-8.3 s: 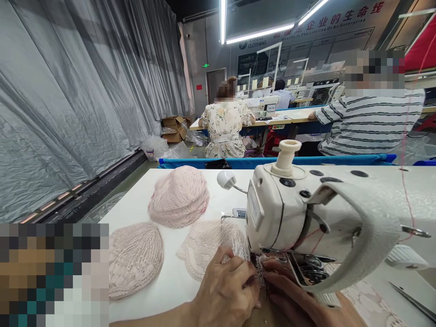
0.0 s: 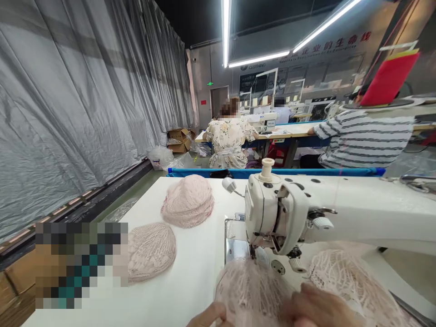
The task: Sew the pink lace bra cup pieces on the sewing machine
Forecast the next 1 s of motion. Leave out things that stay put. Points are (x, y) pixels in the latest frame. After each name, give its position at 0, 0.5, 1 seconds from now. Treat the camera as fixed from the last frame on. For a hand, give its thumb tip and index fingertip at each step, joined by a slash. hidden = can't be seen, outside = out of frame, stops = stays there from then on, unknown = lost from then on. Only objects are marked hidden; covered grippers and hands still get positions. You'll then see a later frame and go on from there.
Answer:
pink lace bra cup with mesh lining: hidden (249, 316) (258, 318)

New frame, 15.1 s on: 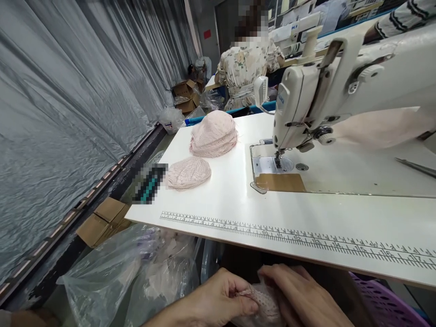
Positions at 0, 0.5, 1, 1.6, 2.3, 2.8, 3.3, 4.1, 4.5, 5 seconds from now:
pink lace bra cup with mesh lining: (263, 306) (263, 311) (268, 321) (267, 322) outside outside (276, 325) (270, 321) (273, 323) (274, 321)
left hand: (270, 311)/(259, 320) (264, 307)/(244, 320) outside/(249, 321) outside/(256, 321) outside outside outside/(263, 326) outside/(253, 317) (264, 323)/(261, 315) outside/(271, 314)
right hand: (280, 292)/(260, 278) outside/(250, 284) (286, 325)/outside outside/(269, 316) outside outside outside (277, 324)/outside outside outside

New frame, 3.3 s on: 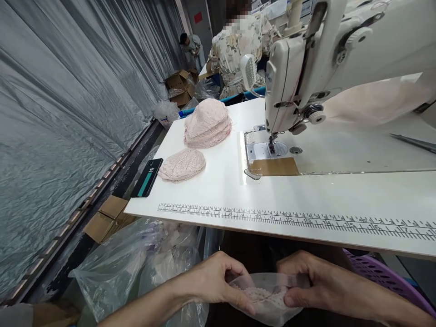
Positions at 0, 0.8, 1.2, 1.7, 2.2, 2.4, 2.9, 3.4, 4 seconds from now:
pink lace bra cup with mesh lining: (267, 298) (262, 295) (265, 296) (266, 295) (271, 305) stops
left hand: (267, 325)/(256, 300) (257, 319)/(247, 293) (255, 297)/(254, 291) (255, 310)/(263, 289) (266, 313)/(268, 308) (258, 311)/(270, 304) (265, 321)/(265, 300) (273, 313)/(253, 298) (268, 314)/(263, 308)
right hand: (280, 303)/(293, 304) (268, 296)/(285, 301) (276, 305)/(290, 304) (278, 303)/(291, 300) (287, 326)/(293, 315) (287, 321)/(287, 314) (292, 316)/(288, 308) (276, 305)/(273, 303) (286, 313)/(276, 306)

